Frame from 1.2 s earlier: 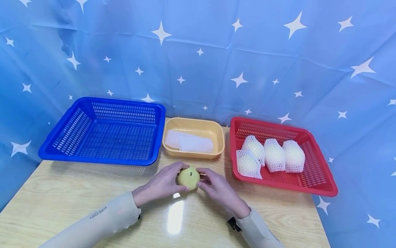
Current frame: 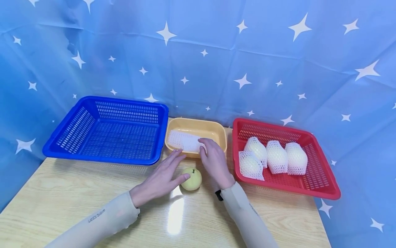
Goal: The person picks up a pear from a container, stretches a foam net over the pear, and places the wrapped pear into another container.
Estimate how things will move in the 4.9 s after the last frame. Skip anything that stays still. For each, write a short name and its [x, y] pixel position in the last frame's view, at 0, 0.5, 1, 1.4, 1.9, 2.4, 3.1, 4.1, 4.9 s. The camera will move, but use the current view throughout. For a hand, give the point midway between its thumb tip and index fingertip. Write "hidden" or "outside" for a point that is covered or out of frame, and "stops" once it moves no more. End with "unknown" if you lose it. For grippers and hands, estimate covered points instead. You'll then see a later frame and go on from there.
white foam net sleeve: [195, 143] [193, 144] [193, 143] [193, 141] [194, 138] [203, 143] [201, 157] [198, 171] [188, 171]
left hand: [192, 165] [191, 166] [191, 167] [191, 166] [187, 155] [189, 148] [191, 151] stops
right hand: [204, 144] [204, 142] [204, 143] [206, 139] [208, 140] [214, 144] [212, 153] [203, 152] [203, 155]

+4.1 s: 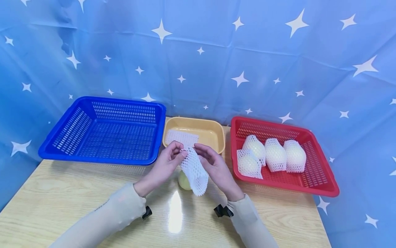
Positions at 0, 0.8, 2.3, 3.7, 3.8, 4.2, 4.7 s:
white foam net sleeve: [195, 171] [185, 170] [191, 173] [190, 176] stops
left hand: [191, 152] [190, 153] [186, 159] [186, 165] [186, 165] [184, 168] [184, 170]
right hand: [201, 151] [201, 154] [206, 165] [205, 168] stops

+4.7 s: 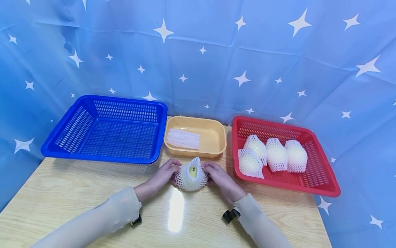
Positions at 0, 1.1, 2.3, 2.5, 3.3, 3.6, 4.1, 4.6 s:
yellow-green pear: [192, 178] [191, 179] [194, 180] [194, 180] [195, 176] [195, 168] [193, 157] [194, 156]
white foam net sleeve: [192, 176] [191, 179] [194, 180] [194, 180] [194, 174] [195, 167] [193, 155] [194, 154]
left hand: [185, 169] [185, 172] [193, 177] [198, 178] [197, 173] [197, 164] [195, 151] [197, 151]
right hand: [207, 169] [208, 171] [205, 179] [202, 181] [202, 178] [206, 168] [208, 165] [210, 164]

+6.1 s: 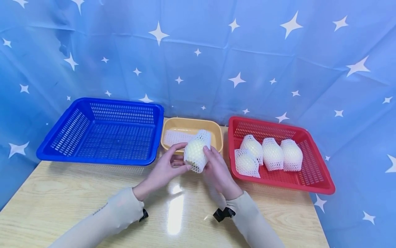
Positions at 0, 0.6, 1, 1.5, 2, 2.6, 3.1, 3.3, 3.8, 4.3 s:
yellow-green pear: [197, 153] [196, 154] [195, 154] [198, 153] [209, 153] [248, 155] [273, 158] [277, 159] [270, 163] [266, 164]
white foam net sleeve: [197, 152] [196, 154] [195, 153] [198, 153] [209, 153] [248, 155] [273, 158] [277, 159] [270, 164] [266, 166]
left hand: [194, 155] [196, 155] [194, 156] [197, 162] [194, 156] [226, 179] [239, 189] stops
right hand: [208, 145] [206, 146] [207, 147] [208, 144] [220, 145] [257, 146] [280, 149] [283, 152] [275, 159] [274, 162]

